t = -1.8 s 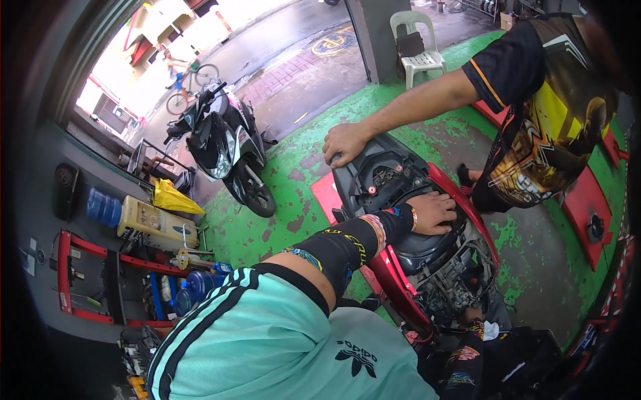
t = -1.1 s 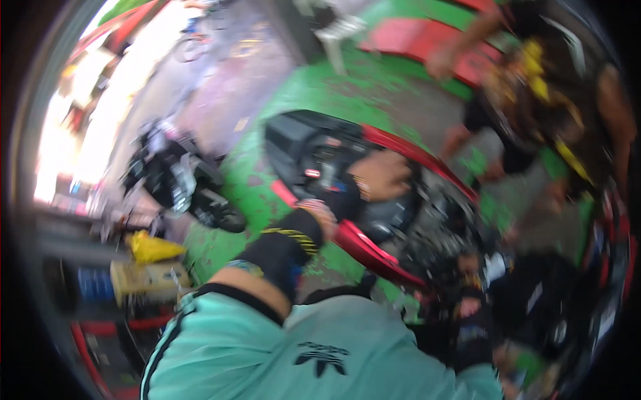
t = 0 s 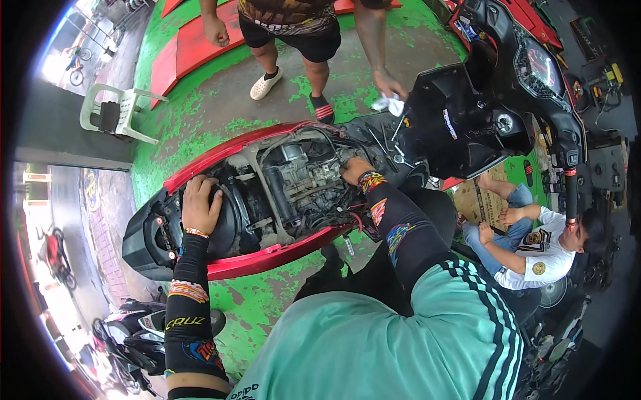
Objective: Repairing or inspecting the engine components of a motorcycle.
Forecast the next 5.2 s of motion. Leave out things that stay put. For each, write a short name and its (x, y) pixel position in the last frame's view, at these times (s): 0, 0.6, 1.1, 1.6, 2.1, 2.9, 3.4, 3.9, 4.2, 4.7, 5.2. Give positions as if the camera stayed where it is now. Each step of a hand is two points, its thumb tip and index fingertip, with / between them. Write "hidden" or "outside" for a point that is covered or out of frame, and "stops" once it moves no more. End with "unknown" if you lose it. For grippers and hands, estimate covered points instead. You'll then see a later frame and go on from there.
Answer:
right hand: (340, 170)/(348, 171) (346, 203)/(356, 200) (370, 201)/(376, 204) (375, 193)/(380, 191) (370, 194)/(372, 190) (352, 208)/(353, 205) (360, 210)/(366, 207) (355, 208)/(354, 198) (351, 197)/(355, 186) (393, 161)/(396, 156) (428, 138)/(428, 140)

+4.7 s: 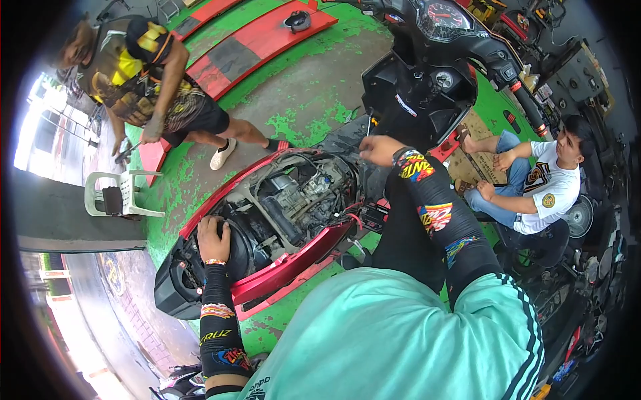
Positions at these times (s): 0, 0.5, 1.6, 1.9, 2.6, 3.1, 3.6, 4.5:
right hand: (362, 155)/(364, 150) (387, 124)/(389, 127) (403, 175)/(410, 171) (394, 179)/(409, 170) (394, 178)/(407, 174) (400, 175)/(404, 171) (353, 126)/(355, 127) (304, 172)/(303, 170)

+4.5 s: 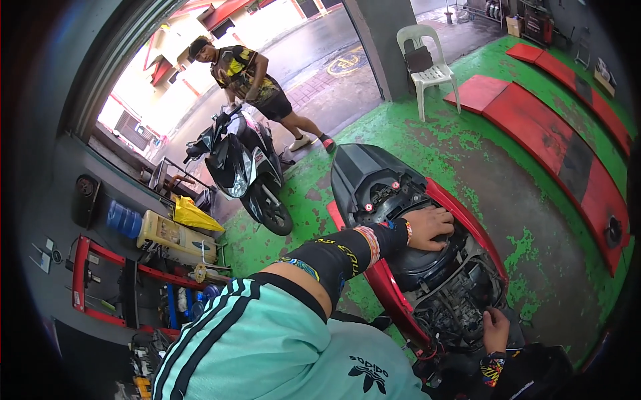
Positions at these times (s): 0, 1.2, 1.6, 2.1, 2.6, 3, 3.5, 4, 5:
right hand: (487, 314)/(489, 310) (553, 322)/(553, 317) (552, 318)/(551, 314) (550, 314)/(548, 311) (548, 313)/(546, 310) (547, 312)/(545, 310) (547, 313)/(545, 310) (547, 312)/(545, 309) (537, 310)/(532, 314)

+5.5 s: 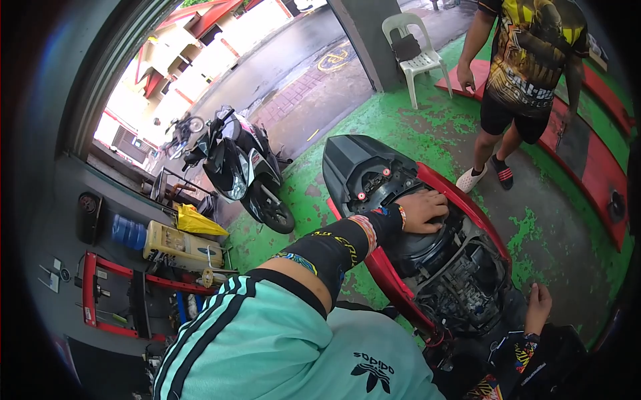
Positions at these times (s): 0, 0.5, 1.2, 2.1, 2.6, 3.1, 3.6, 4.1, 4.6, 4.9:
right hand: (536, 285)/(531, 290) (535, 290)/(535, 291) (533, 291)/(533, 292) (525, 297)/(530, 293) (524, 297)/(530, 294) (531, 294)/(533, 295) (553, 295)/(553, 294) (562, 299)/(564, 296) stops

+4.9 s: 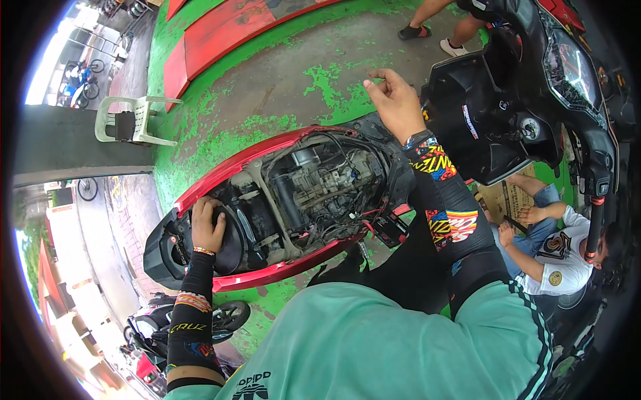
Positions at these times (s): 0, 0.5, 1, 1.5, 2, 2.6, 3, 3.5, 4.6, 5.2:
small thin wire piece: (370, 78) (372, 83) (370, 86) hidden hidden hidden hidden hidden (451, 203) (450, 203)
right hand: (369, 84)/(374, 79) (367, 87)/(373, 85) (366, 88)/(371, 92) (361, 93)/(364, 93) (336, 287)/(336, 284) (346, 270)/(347, 266) (359, 228)/(360, 222) (534, 213)/(521, 201) (461, 202)/(466, 201) (467, 199)/(471, 198)

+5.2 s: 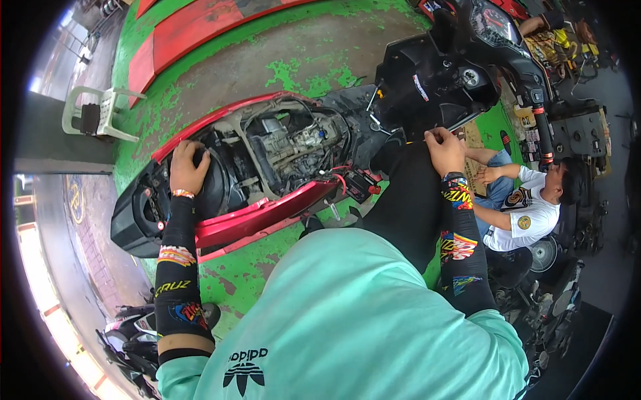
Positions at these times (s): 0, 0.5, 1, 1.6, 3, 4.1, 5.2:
right hand: (429, 134)/(432, 136) (427, 144)/(431, 144) (424, 147)/(428, 147) (421, 147)/(424, 146) (540, 122)/(554, 113) (538, 126)/(550, 113) (529, 137)/(548, 124)

